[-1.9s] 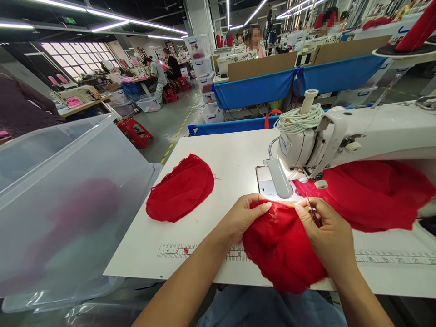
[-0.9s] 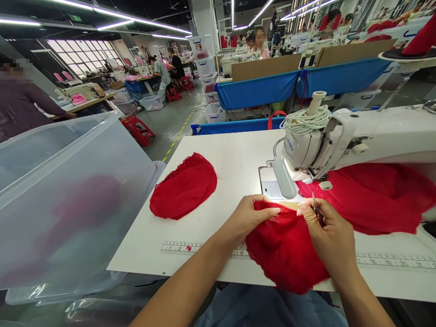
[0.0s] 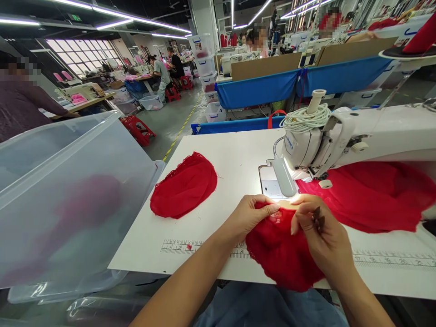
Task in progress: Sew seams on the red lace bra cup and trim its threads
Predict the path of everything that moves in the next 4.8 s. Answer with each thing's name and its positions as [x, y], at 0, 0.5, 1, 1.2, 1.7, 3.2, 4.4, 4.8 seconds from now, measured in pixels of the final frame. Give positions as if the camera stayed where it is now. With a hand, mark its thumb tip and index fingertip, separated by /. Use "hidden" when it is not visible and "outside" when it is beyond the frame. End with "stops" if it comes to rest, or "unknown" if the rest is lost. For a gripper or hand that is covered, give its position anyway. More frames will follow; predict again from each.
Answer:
red lace bra cup: [283, 247] [285, 245] [287, 245] [287, 244] [292, 249] [297, 267] [298, 261] [292, 263]
red and black thread snips: [318, 220] [361, 256] [333, 225] [360, 253] [382, 260] [393, 267] stops
left hand: [285, 205]/[279, 214] [280, 197]/[274, 206] [276, 194]/[268, 203] [280, 201]/[273, 201] [284, 203]/[275, 204] [288, 203]/[283, 215] [304, 214]/[297, 217] [299, 217]/[298, 230]
right hand: [298, 212]/[296, 220] [326, 242]/[320, 239] [314, 213]/[308, 206] [333, 240]/[328, 231] [362, 252]/[356, 228] [320, 226]/[313, 215] [332, 230]/[331, 219] [301, 213]/[291, 211]

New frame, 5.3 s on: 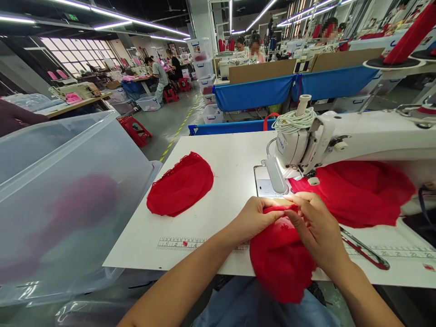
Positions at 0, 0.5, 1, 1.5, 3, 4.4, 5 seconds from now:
red lace bra cup: [281, 254] [281, 254] [283, 249] [280, 243] [275, 246] stops
red and black thread snips: [362, 250] [362, 250] hidden hidden [295, 211] [295, 218] [287, 204]
left hand: [287, 212]/[295, 219] [292, 219]/[287, 209] [281, 202]/[277, 209] [270, 192]/[268, 198] [281, 202]/[275, 207] [266, 194]/[265, 203] [265, 192]/[264, 200]
right hand: [289, 209]/[284, 199] [289, 203]/[287, 210] [317, 212]/[315, 207] unknown

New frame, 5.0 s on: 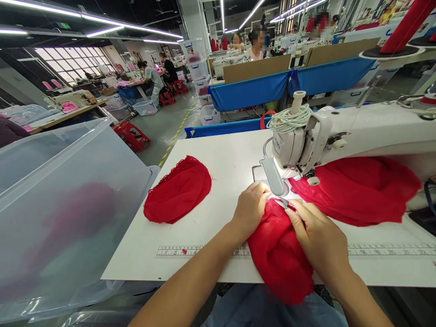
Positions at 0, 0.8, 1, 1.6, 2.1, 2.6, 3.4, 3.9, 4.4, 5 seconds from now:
red and black thread snips: [287, 206] [282, 206] [288, 205] [299, 215] [317, 216] [309, 217] [316, 212] [318, 227] [293, 226] [302, 223]
left hand: [264, 194]/[264, 203] [266, 194]/[266, 203] [256, 188]/[259, 193] [263, 201]/[263, 208] [276, 196]/[267, 205] [285, 203]/[275, 208] [296, 218]/[280, 209] [294, 219]/[281, 216] [290, 220]/[272, 218] [293, 222]/[278, 220]
right hand: [291, 209]/[288, 202] [289, 209]/[281, 205] [294, 208]/[290, 202] [294, 211]/[287, 206] [302, 212]/[305, 226] [295, 211]/[290, 207] [297, 212]/[303, 220] [302, 215]/[300, 208] [291, 215]/[285, 214] [287, 215]/[287, 216]

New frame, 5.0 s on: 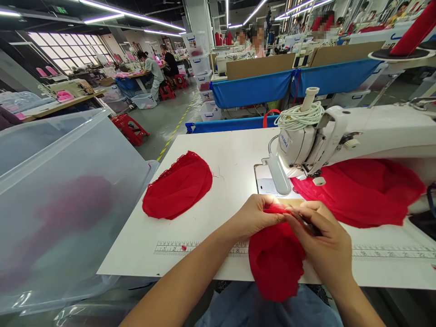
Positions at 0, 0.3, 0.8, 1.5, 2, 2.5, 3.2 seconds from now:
red and black thread snips: [307, 223] [314, 210] [312, 213] [293, 214] [284, 214] [283, 215] [287, 210]
left hand: [298, 221]/[282, 220] [301, 229]/[285, 212] [296, 216]/[287, 220] [290, 198]/[277, 207] [287, 198]/[275, 209] [285, 199]/[274, 210] [288, 199]/[278, 211]
right hand: [291, 214]/[291, 216] [293, 208]/[291, 212] [293, 208]/[291, 212] [303, 221]/[296, 215] [298, 219]/[294, 215] [296, 221]/[285, 212] [293, 218]/[284, 211]

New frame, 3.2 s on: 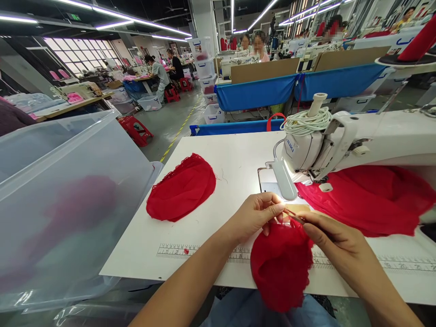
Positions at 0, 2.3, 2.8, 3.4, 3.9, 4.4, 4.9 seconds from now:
red lace bra cup: [281, 263] [283, 256] [285, 257] [285, 258] [283, 260] [284, 259] [288, 270]
red and black thread snips: [296, 217] [350, 236] [364, 250] [382, 266] stops
left hand: [295, 205]/[283, 216] [298, 217]/[290, 219] [295, 214]/[288, 216] [303, 216]/[295, 216] [303, 223]/[292, 226] [302, 215]/[292, 223] [308, 229]/[297, 237]
right hand: [299, 225]/[290, 216] [322, 221]/[327, 234] unknown

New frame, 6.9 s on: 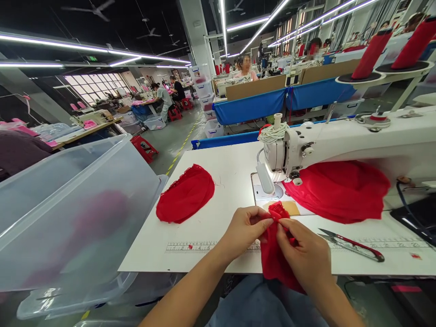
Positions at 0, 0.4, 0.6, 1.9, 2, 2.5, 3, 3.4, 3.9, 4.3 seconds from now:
red lace bra cup: [276, 248] [277, 250] [278, 250] [269, 251] [269, 251] [277, 253] [280, 262] [285, 265] stops
left hand: [282, 219]/[274, 222] [277, 222]/[274, 226] [273, 219]/[267, 225] [263, 225]/[273, 215] [263, 227]/[275, 216] [283, 221]/[278, 227] [280, 229]/[272, 233] [276, 223]/[271, 228] [280, 222]/[273, 228] [279, 219]/[273, 230]
right hand: [284, 225]/[276, 225] [284, 227]/[277, 230] [287, 227]/[280, 231] [269, 231]/[276, 225] [269, 231]/[278, 223] [279, 231]/[282, 222] [286, 238]/[275, 229] [278, 240]/[274, 240] [281, 231]/[281, 231] [283, 238]/[280, 233]

